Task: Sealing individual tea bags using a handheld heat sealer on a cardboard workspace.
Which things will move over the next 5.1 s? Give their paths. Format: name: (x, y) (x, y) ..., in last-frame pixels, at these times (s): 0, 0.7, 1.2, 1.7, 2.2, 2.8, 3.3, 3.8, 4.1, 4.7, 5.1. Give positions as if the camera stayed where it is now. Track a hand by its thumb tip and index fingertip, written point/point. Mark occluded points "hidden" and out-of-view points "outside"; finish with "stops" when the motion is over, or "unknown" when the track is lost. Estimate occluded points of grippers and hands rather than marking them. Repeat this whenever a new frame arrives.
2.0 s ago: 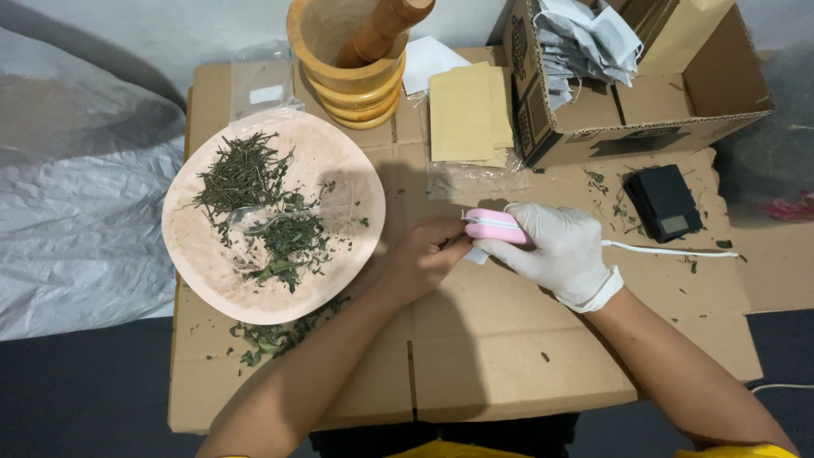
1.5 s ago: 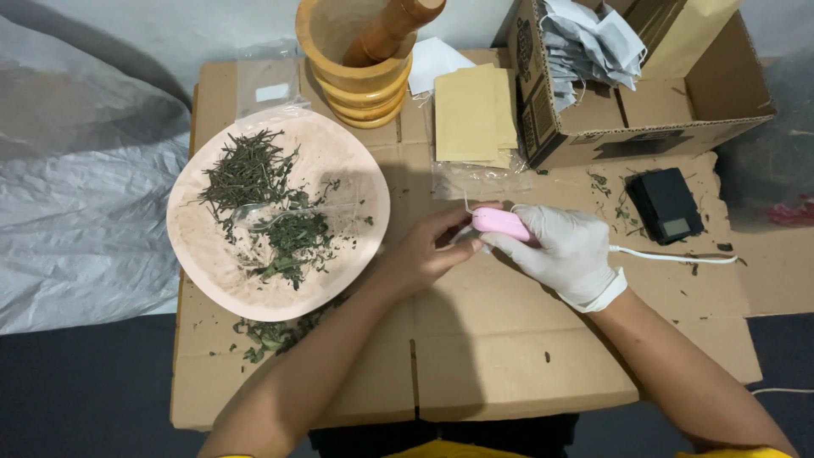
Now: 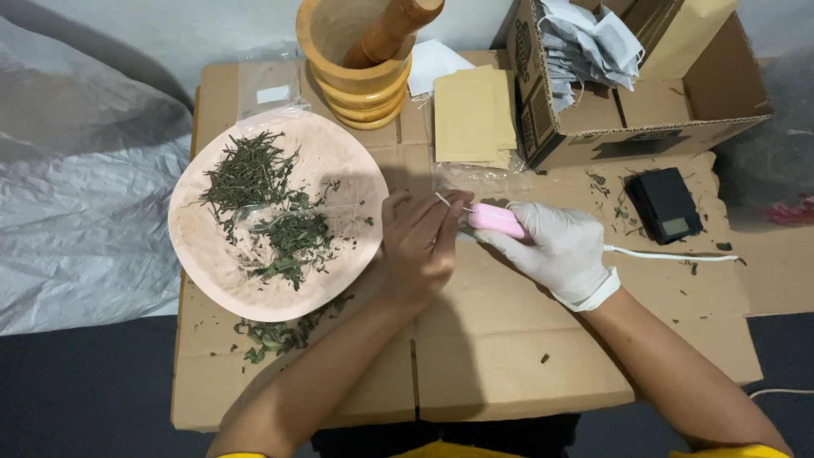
pink handheld heat sealer: (509, 223) (511, 222) (523, 215) (528, 214) (536, 207) (527, 213) (567, 189) (515, 225) (515, 226) (517, 220) (514, 218)
white tea bag with string: (466, 232) (464, 222) (467, 215) (475, 211) (482, 209) (490, 231) (487, 231) (484, 253) (487, 256) (483, 242) (485, 243)
left hand: (460, 200)/(470, 205) (453, 195)/(465, 205) (445, 199)/(455, 193) (459, 197)/(455, 194) (481, 215)/(485, 199) (492, 229)/(492, 222) (481, 222)/(474, 241) (489, 227)/(488, 236) (485, 231)/(478, 250) (467, 224)/(487, 218) (476, 221)/(482, 224)
right hand: (486, 229)/(511, 221) (480, 227)/(508, 222) (499, 216)/(525, 219) (506, 220)/(523, 220) (517, 211)/(525, 203) (505, 215)/(513, 208) (544, 182)/(546, 196) (492, 238)/(509, 220) (494, 238)/(513, 228) (487, 225)/(520, 218) (488, 224)/(516, 211)

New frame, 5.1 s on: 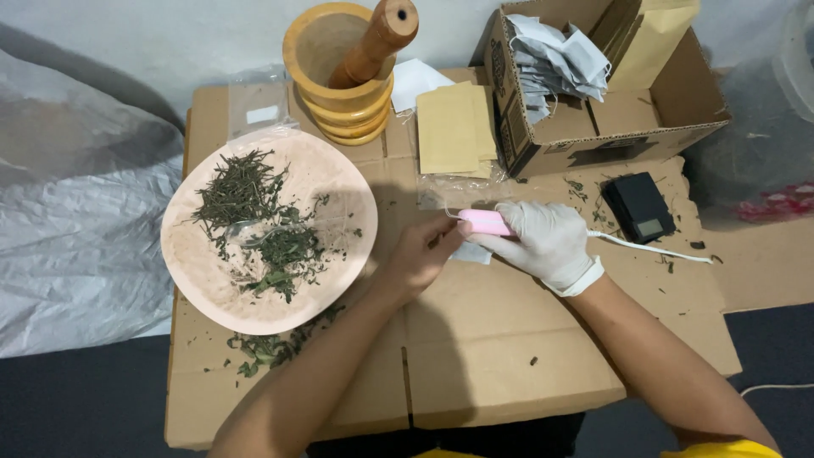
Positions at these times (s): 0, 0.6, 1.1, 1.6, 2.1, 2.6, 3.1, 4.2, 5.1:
pink handheld heat sealer: (497, 224) (496, 233) (495, 232) (484, 234) (488, 235) (480, 244) (478, 247) (471, 243) (479, 242)
white tea bag with string: (472, 249) (475, 256) (471, 263) (473, 263) (477, 264) (477, 275) (472, 276) (472, 272) (472, 267)
left hand: (462, 228)/(468, 231) (478, 238)/(482, 217) (463, 246)/(462, 240) (477, 242)/(473, 243) (472, 245)/(465, 253) (484, 254)/(475, 241) (485, 252)/(467, 251) (480, 253)/(466, 250) (485, 254)/(479, 232)
right hand: (474, 230)/(499, 217) (477, 240)/(498, 228) (481, 248)/(495, 222) (484, 216)/(500, 231) (498, 210)/(518, 237) (485, 232)/(506, 241) (480, 224)/(503, 245) (478, 227)/(502, 240) (492, 229)/(507, 241)

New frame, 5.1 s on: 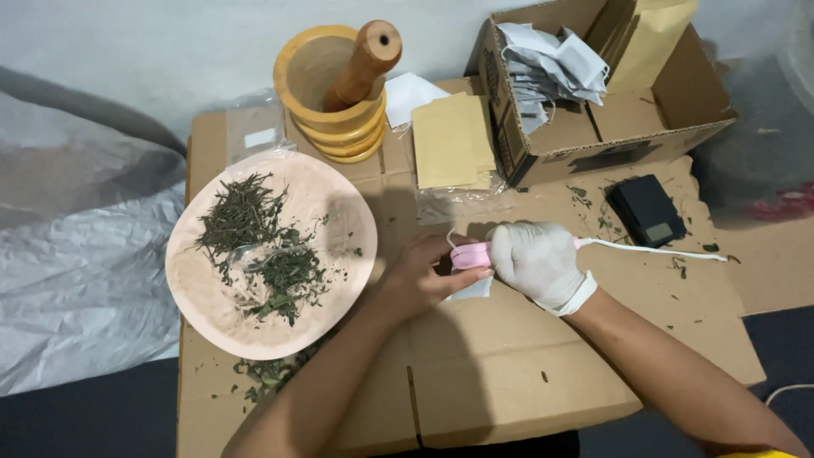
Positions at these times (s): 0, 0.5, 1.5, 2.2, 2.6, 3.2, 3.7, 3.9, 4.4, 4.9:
white tea bag with string: (472, 285) (473, 278) (471, 269) (472, 269) (474, 270) (472, 270) (473, 268) (473, 269) (475, 271) (479, 274)
left hand: (485, 271)/(477, 249) (477, 267)/(469, 262) (461, 255)/(464, 262) (463, 259)/(461, 268) (473, 260)/(463, 277) (472, 252)/(462, 277) (470, 255)/(463, 273) (470, 256)/(466, 270) (477, 255)/(464, 273) (473, 263)/(470, 257)

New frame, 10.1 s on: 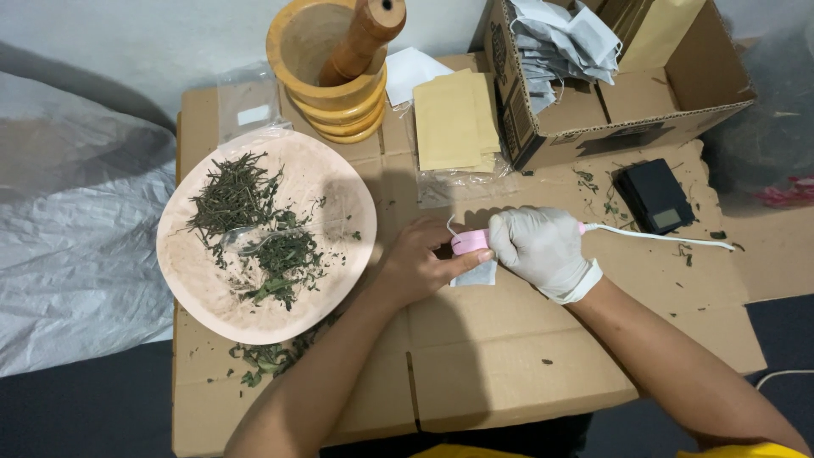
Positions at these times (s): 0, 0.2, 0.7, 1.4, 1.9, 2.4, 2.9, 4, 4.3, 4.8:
right hand: (492, 218)/(510, 241) (490, 217)/(509, 240) (489, 217)/(508, 239) (489, 215)/(509, 239) (489, 215)/(509, 239) (489, 215)/(508, 239) (488, 217)/(506, 239) (488, 217)/(505, 240) (489, 218)/(506, 240) (485, 234)/(499, 239)

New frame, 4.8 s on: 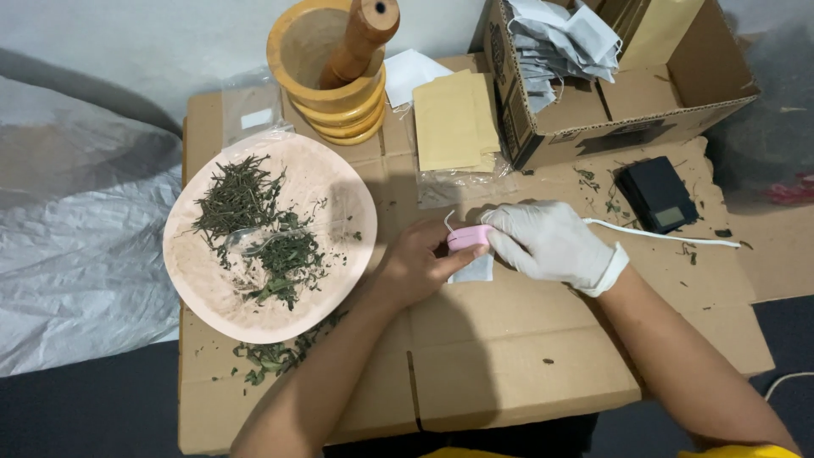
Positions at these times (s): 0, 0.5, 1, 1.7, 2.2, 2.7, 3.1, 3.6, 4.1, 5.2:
pink handheld heat sealer: (481, 237) (490, 239) (488, 232) (487, 223) (487, 222) (485, 224) (483, 230) (488, 236) (513, 218) (527, 229)
white tea bag with string: (473, 267) (470, 269) (466, 264) (464, 255) (464, 253) (464, 252) (460, 256) (475, 258) (466, 240) (456, 221)
left hand: (473, 251)/(462, 244) (480, 251)/(465, 247) (465, 251)/(467, 232) (466, 232)/(454, 245) (465, 229)/(459, 247) (452, 239)/(449, 256) (454, 236)/(447, 260) (474, 240)/(473, 259) (459, 229)/(460, 245) (451, 196)/(444, 238)
right hand: (485, 233)/(498, 238) (483, 258)/(499, 243) (479, 251)/(486, 232) (473, 241)/(485, 221) (473, 240)/(482, 219) (472, 241)/(485, 217) (474, 246)/(482, 222) (480, 249)/(500, 229) (504, 239)/(515, 202) (508, 236)/(504, 191)

